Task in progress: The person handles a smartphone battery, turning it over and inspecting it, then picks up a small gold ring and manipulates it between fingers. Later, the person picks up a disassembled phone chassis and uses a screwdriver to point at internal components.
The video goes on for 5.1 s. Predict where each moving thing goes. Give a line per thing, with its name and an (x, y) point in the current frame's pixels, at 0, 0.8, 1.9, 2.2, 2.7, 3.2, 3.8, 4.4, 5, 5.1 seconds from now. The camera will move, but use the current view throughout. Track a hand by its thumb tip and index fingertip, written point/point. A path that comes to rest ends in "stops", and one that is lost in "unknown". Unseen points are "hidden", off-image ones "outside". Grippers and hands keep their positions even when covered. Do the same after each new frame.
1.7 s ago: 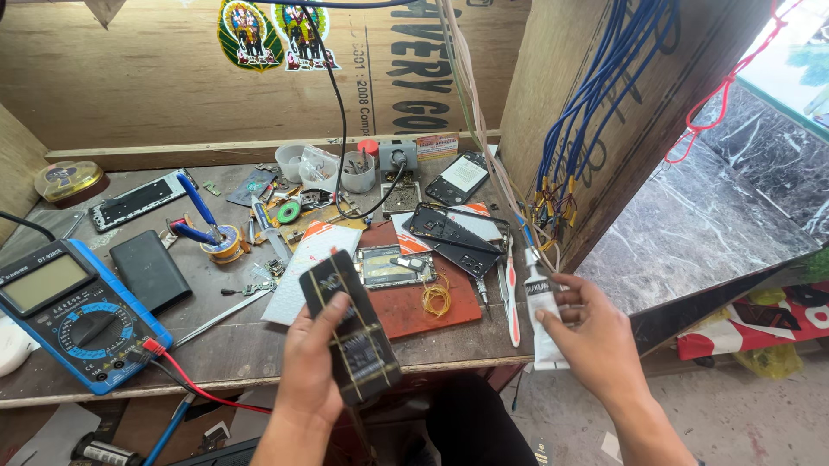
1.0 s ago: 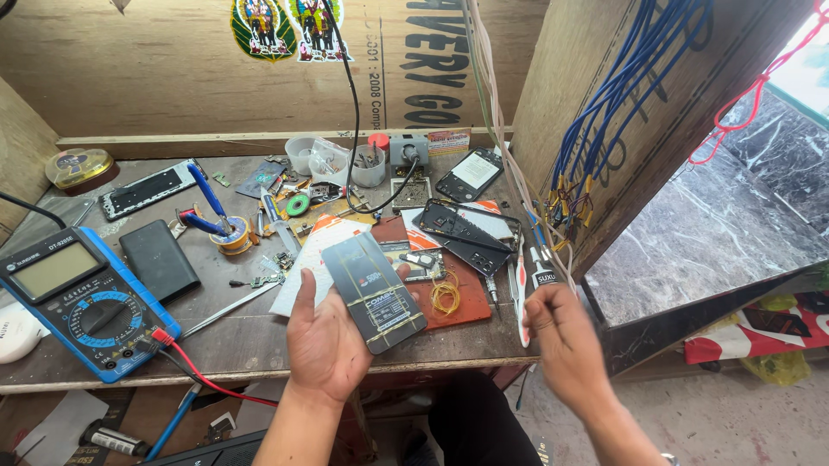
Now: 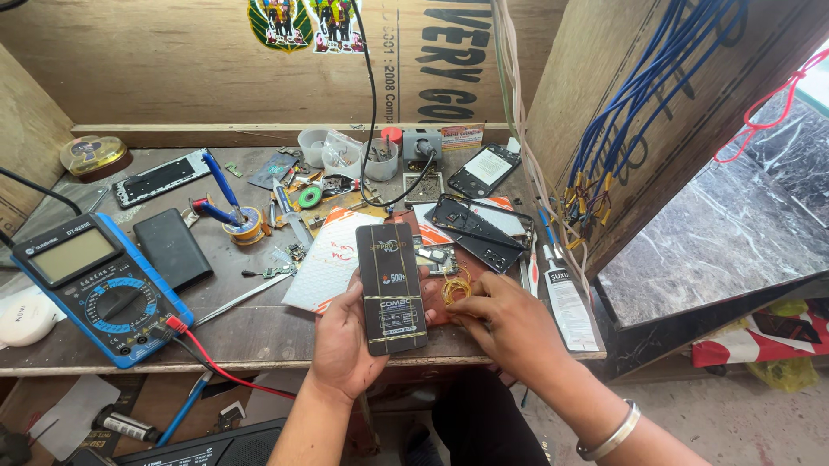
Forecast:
black phone screen and chassis assembly: (391, 289) (391, 293) (403, 329) (388, 332) (423, 363) (426, 349) (440, 376) (448, 368) (398, 290) (399, 285)
yellow rubber band: hidden hidden (445, 295) (503, 279) (497, 313) (491, 347) (451, 364) (452, 364) (400, 264) (400, 259)
left hand: (360, 278)/(396, 250) (363, 304)/(391, 249) (381, 319)/(415, 291) (377, 330)/(401, 287) (428, 356)/(445, 321) (413, 358)/(428, 307) (410, 394)/(421, 342) (420, 396)/(431, 343) (354, 265)/(419, 269) (346, 259)/(415, 259)
right hand: (458, 320)/(456, 309) (461, 321)/(458, 311) (447, 282)/(438, 294) (547, 258)/(549, 274) (470, 360)/(426, 330) (588, 305)/(580, 339) (491, 425)/(441, 339) (456, 422)/(455, 351) (478, 295)/(477, 286) (460, 299)/(463, 297)

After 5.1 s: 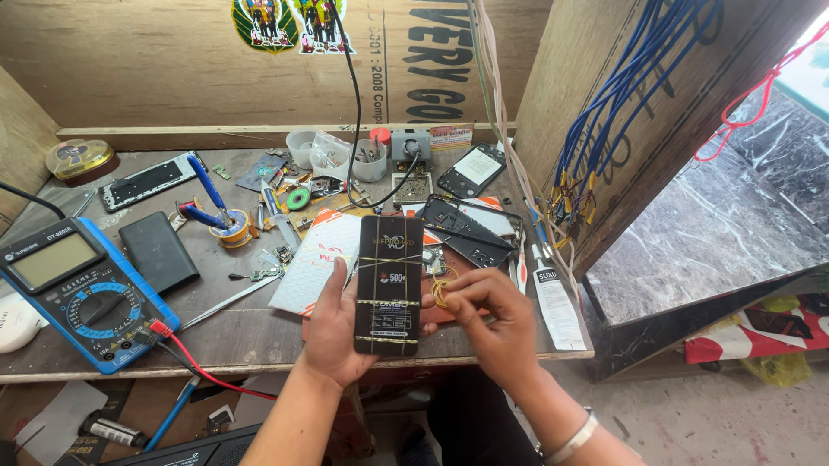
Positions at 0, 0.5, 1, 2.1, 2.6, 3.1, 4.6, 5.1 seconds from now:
black phone screen and chassis assembly: (389, 286) (375, 290) (383, 296) (401, 343) (399, 377) (430, 419) (426, 412) (438, 425)
yellow rubber band: (390, 260) (373, 265) (381, 271) (407, 318) (405, 349) (442, 406) hidden hidden
yellow rubber band: hidden hidden hidden (453, 286) (471, 329) (465, 366) (452, 390) (466, 406)
left hand: (335, 260)/(405, 260) (338, 274)/(387, 251) (359, 278)/(404, 264) (368, 307)/(431, 303) (361, 328)/(434, 336) (414, 380)/(457, 357) (424, 426)/(430, 395) (445, 445)/(442, 414)
right hand: (450, 299)/(453, 297) (466, 292)/(466, 281) (448, 296)/(447, 287) (462, 292)/(466, 294) (490, 307)/(484, 322) (496, 340)/(444, 345) (484, 361)/(487, 358) (451, 338)/(465, 391)

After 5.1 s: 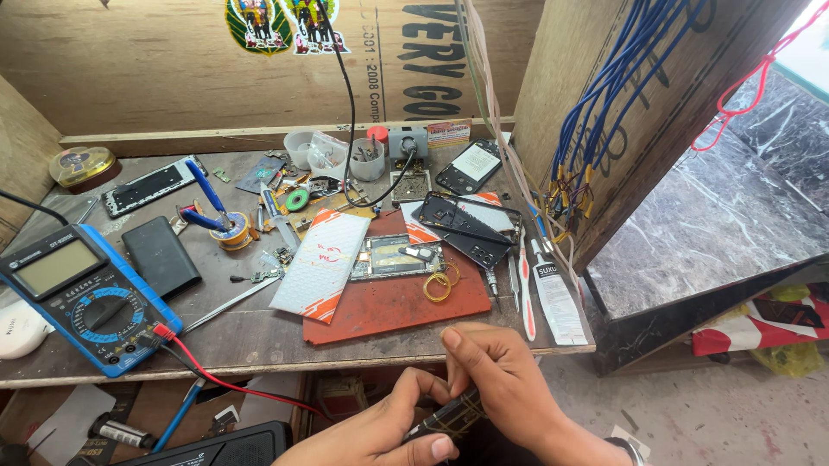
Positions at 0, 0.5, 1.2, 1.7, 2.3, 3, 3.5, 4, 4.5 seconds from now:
black phone screen and chassis assembly: (440, 422) (443, 413) (398, 385) (396, 377) (398, 377) (402, 373) (412, 365) (396, 351) (385, 348)
yellow rubber band: hidden hidden (404, 359) (396, 346) (398, 355) (402, 350) (409, 345) (391, 332) (381, 329)
yellow rubber band: (468, 403) (465, 392) (412, 323) (397, 312) (399, 312) (402, 307) (403, 303) (378, 291) (367, 288)
left hand: (446, 441)/(445, 410) (437, 429)/(445, 405) (358, 337)/(430, 334) (343, 330)/(421, 333) (357, 346)/(396, 320) (359, 345)/(394, 313) (368, 344)/(396, 311) (347, 342)/(369, 301) (336, 338)/(373, 302)
right hand: (451, 335)/(467, 387) (458, 320)/(458, 352) (465, 337)/(480, 331) (447, 365)/(440, 339) (447, 366)/(444, 352) (449, 361)/(444, 352) (420, 376)/(439, 324) (418, 402)/(434, 338) (434, 380)/(432, 346)

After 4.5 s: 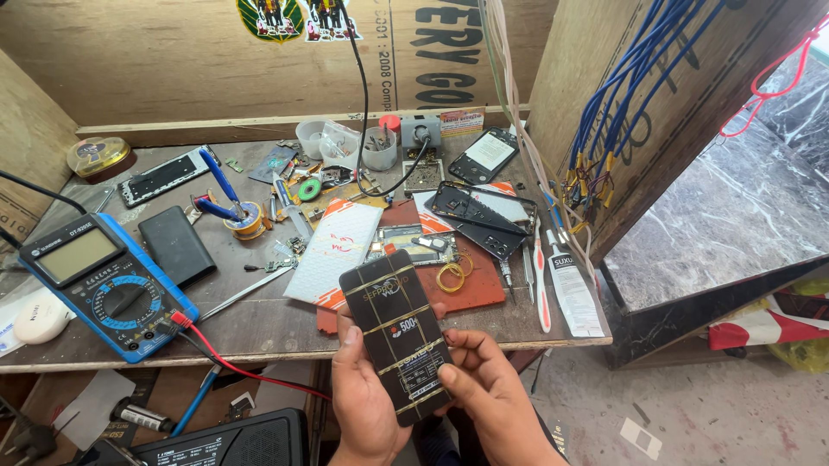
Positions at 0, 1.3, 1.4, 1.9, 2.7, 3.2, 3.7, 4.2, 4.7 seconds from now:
black phone screen and chassis assembly: (398, 338) (412, 340) (412, 332) (451, 304) (449, 317) (445, 322) (446, 332) (447, 320) (439, 315)
yellow rubber band: (394, 320) (410, 325) (411, 317) (445, 286) (443, 298) (439, 302) (440, 312) (442, 299) (435, 302)
yellow rubber band: (380, 278) (397, 285) (399, 278) (434, 250) (430, 259) (423, 264) (421, 271) (427, 260) (423, 263)
left hand: (350, 328)/(386, 292) (375, 336)/(391, 298) (383, 328)/(395, 299) (369, 311)/(363, 285) (417, 317)/(410, 291) (412, 320)/(407, 298) (423, 331)/(413, 301) (398, 323)/(404, 295) (424, 349)/(394, 303)
right hand: (447, 370)/(444, 337) (433, 361)/(449, 311) (418, 391)/(445, 313) (495, 310)/(433, 306) (493, 316)/(433, 317) (484, 322)/(428, 322) (480, 330)/(431, 334) (497, 323)/(432, 321) (475, 346)/(448, 310)

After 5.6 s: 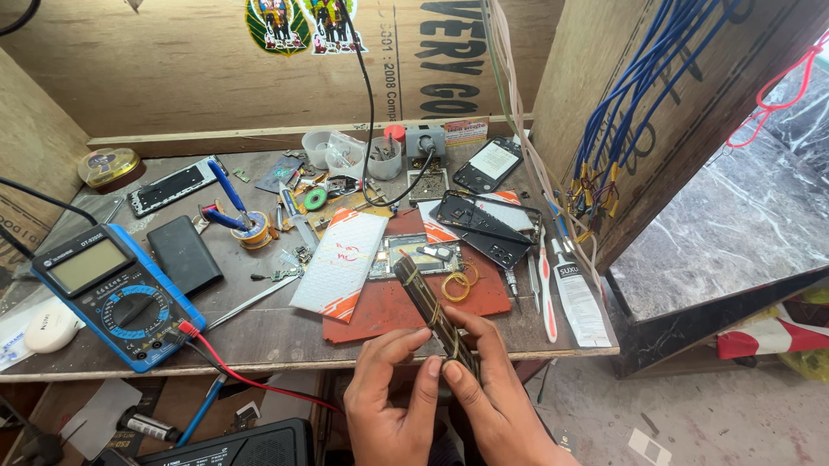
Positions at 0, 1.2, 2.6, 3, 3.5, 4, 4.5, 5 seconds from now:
black phone screen and chassis assembly: (438, 320) (406, 326) (316, 271) (345, 249) (340, 254) stops
yellow rubber band: (434, 313) (404, 305) (319, 255) (351, 235) (347, 239) stops
yellow rubber band: (411, 277) (399, 266) (328, 226) (361, 212) (353, 220) stops
left hand: (434, 363)/(422, 338) (368, 344)/(380, 296) (310, 277)/(296, 244) (339, 255)/(326, 221) (379, 268)/(378, 253) (424, 272)/(441, 249) (400, 253)/(420, 263) (405, 248)/(429, 245)
right hand: (450, 364)/(451, 313) (440, 410)/(445, 343) (499, 320)/(494, 311) (495, 319)/(507, 296) (510, 281)/(491, 275) (463, 275)/(441, 268) (436, 277)/(407, 266) (441, 261)/(413, 251)

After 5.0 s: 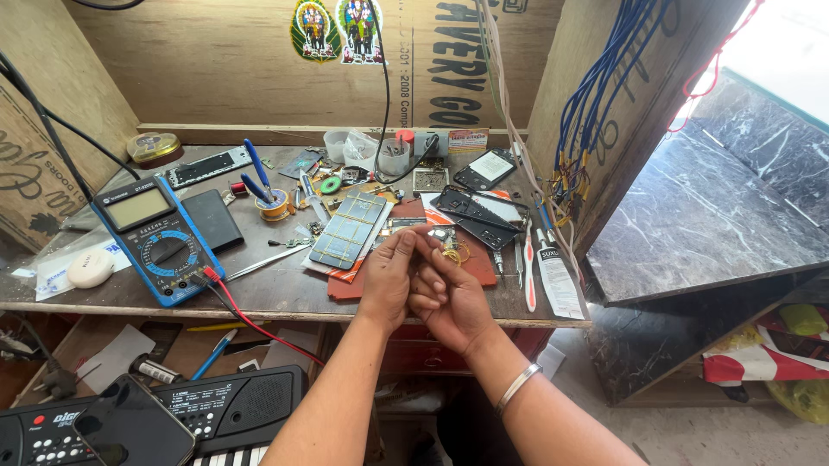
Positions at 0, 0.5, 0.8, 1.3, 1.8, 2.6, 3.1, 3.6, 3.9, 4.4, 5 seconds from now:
left hand: (406, 234)/(428, 235) (412, 232)/(426, 239) (413, 225)/(432, 243) (405, 227)/(430, 242) (417, 244)/(423, 233) (418, 242)/(430, 232) (398, 232)/(413, 218) (418, 243)/(414, 221) (404, 236)/(406, 228) (415, 249)/(401, 221) (420, 247)/(419, 233)
right hand: (438, 250)/(413, 240) (443, 252)/(419, 241) (444, 254)/(416, 243) (445, 255)/(417, 245) (449, 250)/(425, 237) (462, 244)/(456, 267) (454, 244)/(446, 256) (464, 242)/(458, 275) (454, 244)/(445, 253) (455, 244)/(443, 256) (469, 236)/(461, 269)

